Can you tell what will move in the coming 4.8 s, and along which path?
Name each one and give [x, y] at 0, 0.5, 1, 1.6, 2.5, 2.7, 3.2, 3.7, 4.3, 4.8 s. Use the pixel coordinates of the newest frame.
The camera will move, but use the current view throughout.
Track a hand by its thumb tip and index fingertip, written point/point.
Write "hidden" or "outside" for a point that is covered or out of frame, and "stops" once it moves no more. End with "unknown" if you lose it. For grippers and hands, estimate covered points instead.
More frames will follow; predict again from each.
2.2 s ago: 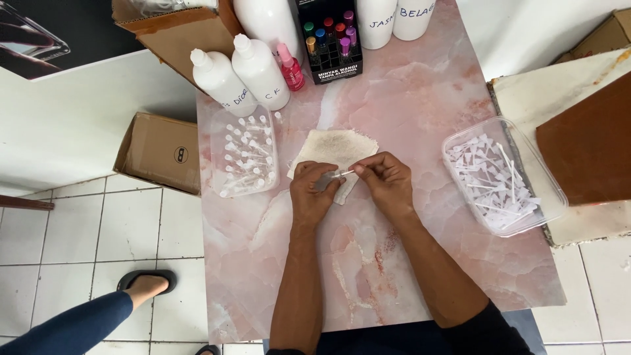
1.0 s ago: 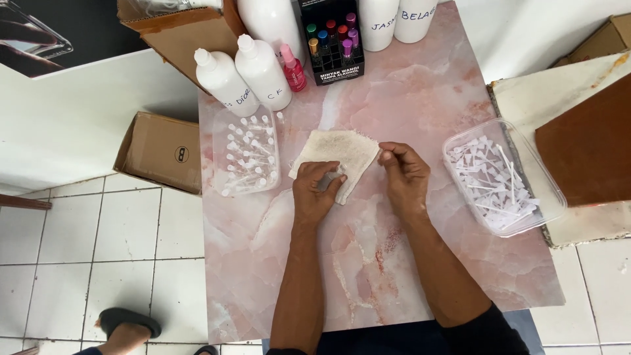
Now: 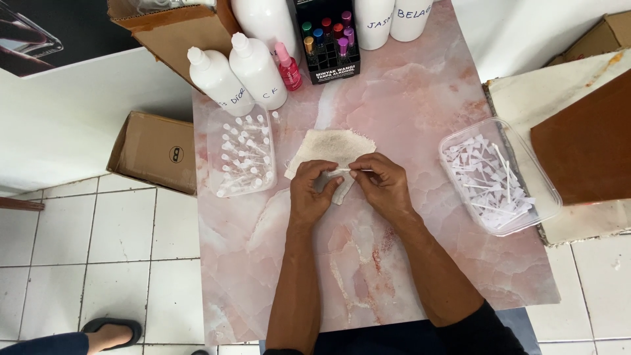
white cotton swab: [350, 170] [348, 169] [342, 165] [340, 174] [348, 167] [347, 167] [343, 169] [353, 175] [380, 176] hidden
small clear glass bottle: [332, 175] [335, 173] [330, 173] [322, 172] [332, 172] [332, 172] [335, 175] [333, 181] [330, 191] [321, 189]
left hand: [341, 177]/[337, 167] [340, 177]/[338, 162] [340, 175]/[334, 161] [338, 175]/[331, 165] [342, 175]/[338, 159] [338, 175]/[335, 162] [343, 179]/[340, 166] [345, 183]/[340, 171] [340, 193]/[331, 180] [330, 191]/[320, 180]
right hand: [352, 172]/[348, 167] [353, 166]/[351, 159] [356, 162]/[357, 158] [349, 169]/[343, 172] [349, 166]/[350, 162] [349, 166]/[349, 163] [347, 171]/[343, 170] [362, 166]/[363, 164] [372, 177]/[376, 172] [389, 172]/[389, 170]

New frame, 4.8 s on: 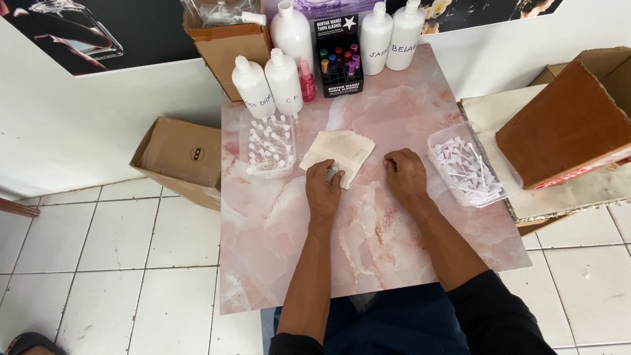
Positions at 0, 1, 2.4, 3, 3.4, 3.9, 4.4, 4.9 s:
cream cloth: [338, 154] [338, 154] [329, 161] [325, 160] [336, 160] [344, 159] stops
right hand: [388, 161]/[388, 159] [385, 161]/[385, 160] [342, 161]/[350, 150] [332, 163]/[331, 161] [352, 152]/[351, 145] [350, 174]/[347, 172] [355, 175]/[351, 173] [355, 174]/[352, 170]

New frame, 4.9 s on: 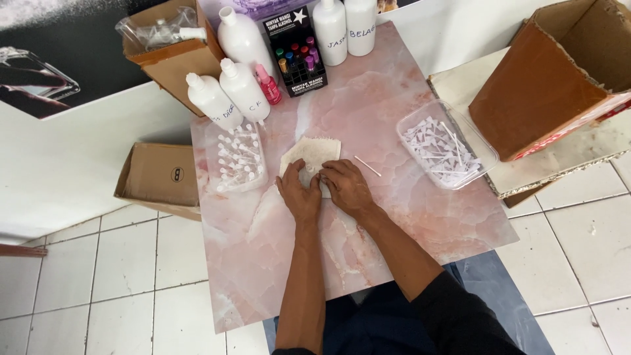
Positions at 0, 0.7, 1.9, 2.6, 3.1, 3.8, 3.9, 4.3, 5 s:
small white bottle stopper: hidden hidden [432, 130] [310, 138] [312, 149] [307, 154] [306, 156] [304, 166] hidden
left hand: [317, 176]/[303, 161] [371, 147]/[373, 142] [422, 134]/[433, 126] [304, 139]/[304, 130] [304, 176]/[298, 164] [321, 175]/[303, 163] [320, 174]/[303, 166] [317, 172]/[308, 169] [315, 176]/[306, 171]
right hand: [324, 177]/[320, 173] [388, 154]/[383, 153] [441, 129]/[434, 131] [313, 145]/[303, 130] [312, 154]/[311, 141] [308, 159]/[304, 154] [308, 162]/[303, 157] [307, 166]/[302, 164] [310, 168]/[304, 167]

